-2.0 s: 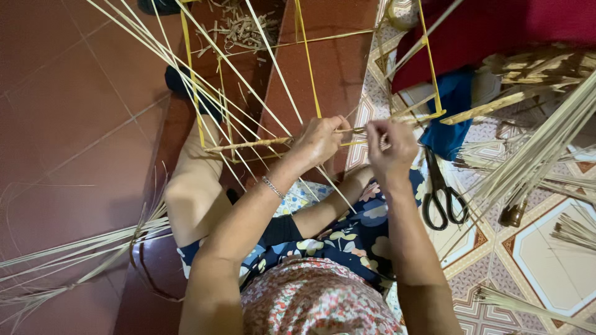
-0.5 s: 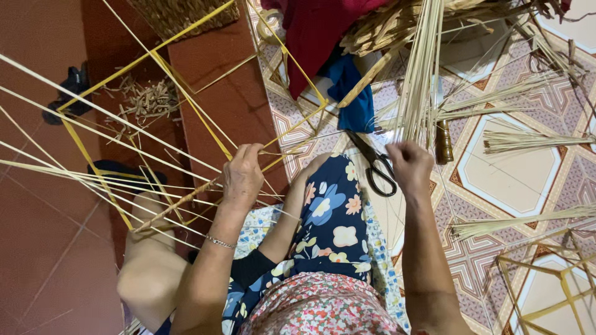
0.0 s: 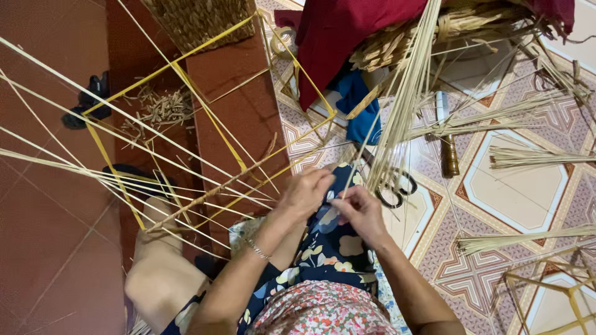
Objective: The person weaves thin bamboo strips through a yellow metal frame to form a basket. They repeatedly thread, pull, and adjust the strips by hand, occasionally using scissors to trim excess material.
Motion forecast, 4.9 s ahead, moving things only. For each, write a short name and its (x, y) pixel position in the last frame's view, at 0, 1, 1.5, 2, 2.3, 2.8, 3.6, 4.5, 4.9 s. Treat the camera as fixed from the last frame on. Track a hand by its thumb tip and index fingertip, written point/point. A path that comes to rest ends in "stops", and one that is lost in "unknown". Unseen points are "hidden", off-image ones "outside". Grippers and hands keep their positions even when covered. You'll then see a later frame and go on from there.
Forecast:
thin pale bamboo strip: (374, 126) (377, 129) (377, 137) (204, 127) (153, 121) (192, 86) (221, 102) (217, 111) (223, 116)
brown dried fibre strand: (271, 146) hidden hidden hidden hidden (266, 160) (268, 167) (242, 125) (268, 167)
left hand: (330, 180)/(331, 175) (292, 255)/(291, 253) (265, 315)/(264, 312) (186, 322)/(179, 318) (201, 221)/(196, 221) (234, 134)/(231, 131) (246, 143)/(244, 144) (254, 158)/(253, 149) (260, 155)/(261, 153)
right hand: (334, 201)/(339, 199) (401, 123)/(399, 125) (405, 123)/(401, 126) (403, 128)/(424, 116) (297, 168)/(294, 156) (271, 166)/(271, 165) (280, 175)/(281, 172) (308, 117)/(276, 143) (271, 170)/(276, 167)

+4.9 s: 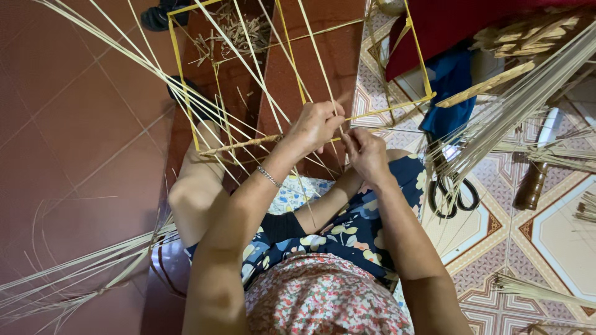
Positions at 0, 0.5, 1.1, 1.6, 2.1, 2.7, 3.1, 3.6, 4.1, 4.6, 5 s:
thin pale bamboo strip: (321, 65) (322, 64) (322, 59) (353, 56) (343, 54) (357, 55) (330, 49) (317, 39) (314, 35) stops
brown dried fibre strand: (345, 133) (341, 133) (352, 131) (356, 106) (352, 130) (357, 114) (358, 128) (359, 133) stops
left hand: (342, 117)/(343, 116) (341, 115)/(341, 118) (339, 122)/(346, 98) (346, 124)/(349, 112) (343, 125)/(347, 122) (345, 123)/(349, 118) (347, 120)/(349, 113) stops
right hand: (344, 137)/(348, 136) (343, 140)/(350, 135) (360, 139)/(363, 139) (360, 98)/(370, 91) (354, 140)/(360, 129) (370, 96)/(373, 94) (362, 136)/(365, 135) (449, 142)/(455, 146) (489, 155)/(498, 153) (470, 192)/(478, 185) (475, 161)/(479, 163)

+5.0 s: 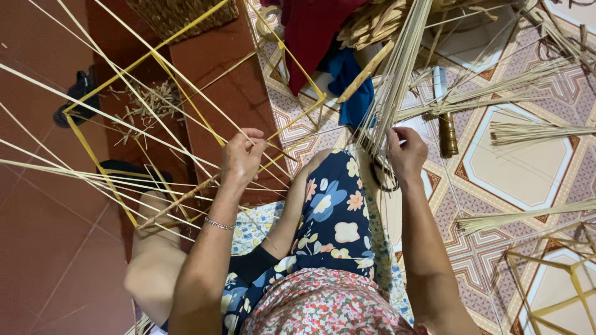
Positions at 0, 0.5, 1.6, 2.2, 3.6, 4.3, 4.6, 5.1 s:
thin pale bamboo strip: (189, 84) (188, 84) (150, 106) stops
thin pale bamboo strip: hidden hidden (337, 126) outside (198, 67) (211, 79) (217, 73) (214, 74)
brown dried fibre strand: (279, 151) (279, 149) hidden hidden (263, 124) (273, 144) stops
left hand: (262, 141)/(260, 135) (263, 140)/(259, 133) (277, 221)/(278, 214) (90, 294)/(81, 293) (258, 130)/(254, 125) (266, 136)/(266, 134) (266, 132)/(265, 130) (261, 128)/(264, 126)
right hand: (391, 131)/(395, 131) (397, 150)/(397, 143) (259, 256)/(256, 248) (274, 139)/(271, 134) (264, 113)/(265, 109) (274, 149)/(275, 143) stops

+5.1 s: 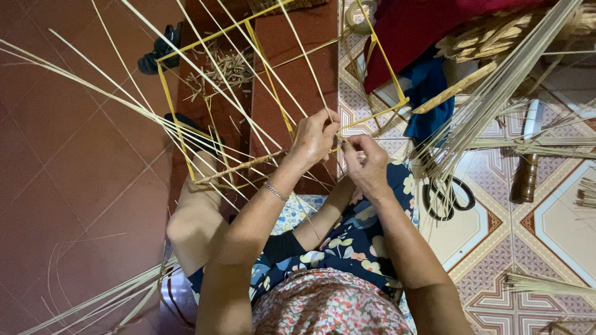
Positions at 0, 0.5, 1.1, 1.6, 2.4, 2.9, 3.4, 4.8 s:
yellow metal basket frame: (281, 95) (282, 91) (276, 93) (279, 93) (268, 84) (263, 79) (264, 82) (262, 89)
thin pale bamboo strip: (307, 61) (311, 61) (320, 60) (323, 58) (310, 54) (317, 49) (314, 50) (285, 75)
brown dried fibre strand: (342, 140) (348, 124) (349, 138) (346, 125) hidden hidden hidden hidden
left hand: (336, 123)/(338, 123) (339, 137)/(337, 127) (341, 134)/(345, 131) (343, 134)/(346, 120) (324, 137)/(327, 134) (325, 137)/(324, 135) (323, 138)/(324, 137) (320, 133)/(324, 135)
right hand: (346, 144)/(347, 143) (352, 114)/(362, 113) (350, 147)/(357, 138) (353, 113)/(359, 107) (446, 135)/(451, 134) (470, 137)/(476, 143) (471, 141)/(474, 144) (332, 153)/(333, 147)

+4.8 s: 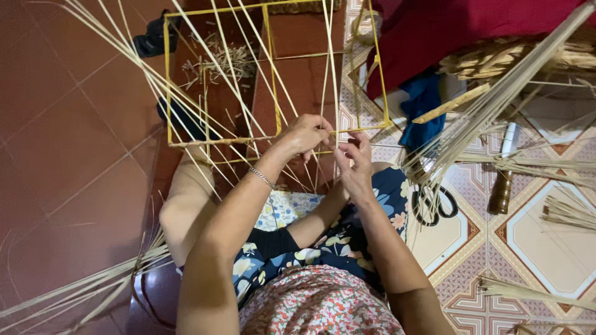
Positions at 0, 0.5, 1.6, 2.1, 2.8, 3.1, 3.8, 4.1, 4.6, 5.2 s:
thin pale bamboo strip: (332, 61) (334, 67) (323, 65) (317, 69) (300, 54) (284, 45) (271, 32) (265, 21) (265, 17) (262, 9)
long brown dried fibre strand: hidden hidden hidden hidden hidden hidden hidden hidden (545, 80) (519, 91)
left hand: (327, 131)/(330, 133) (325, 123)/(323, 114) (327, 108)/(325, 102) (329, 127)/(329, 129) (334, 123)/(334, 124) (331, 134)/(330, 126) (334, 132)/(333, 131) stops
right hand: (337, 151)/(338, 146) (332, 147)/(334, 141) (340, 143)/(340, 139) (344, 139)/(344, 139) (344, 139)/(344, 139) (341, 134)/(343, 135) (354, 135)/(351, 137) (508, 117)/(507, 113) (512, 80)/(513, 82) (501, 105)/(498, 111)

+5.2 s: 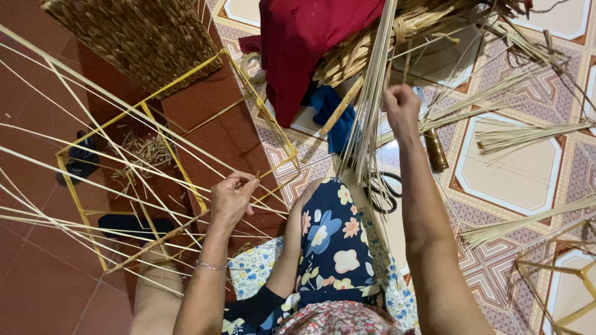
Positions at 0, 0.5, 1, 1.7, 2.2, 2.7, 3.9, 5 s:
thin pale bamboo strip: (135, 116) (167, 117) (211, 135) (214, 135) (212, 132) (216, 137) (212, 126) (193, 126)
long brown dried fibre strand: (391, 74) (333, 198) (335, 217) hidden hidden (326, 193) (333, 219) (260, 125)
left hand: (256, 181)/(256, 183) (258, 176)/(258, 177) (258, 172)/(258, 175) (259, 175)/(259, 176) (259, 173)/(257, 175) (258, 172)/(255, 175) (257, 174)/(257, 178) (259, 179)/(252, 168)
right hand: (385, 90)/(386, 96) (332, 205)/(332, 200) (340, 200)/(332, 191) (334, 217)/(326, 210) (325, 200)/(314, 197) (335, 205)/(335, 200) (265, 190)/(263, 188) (245, 144)/(241, 139)

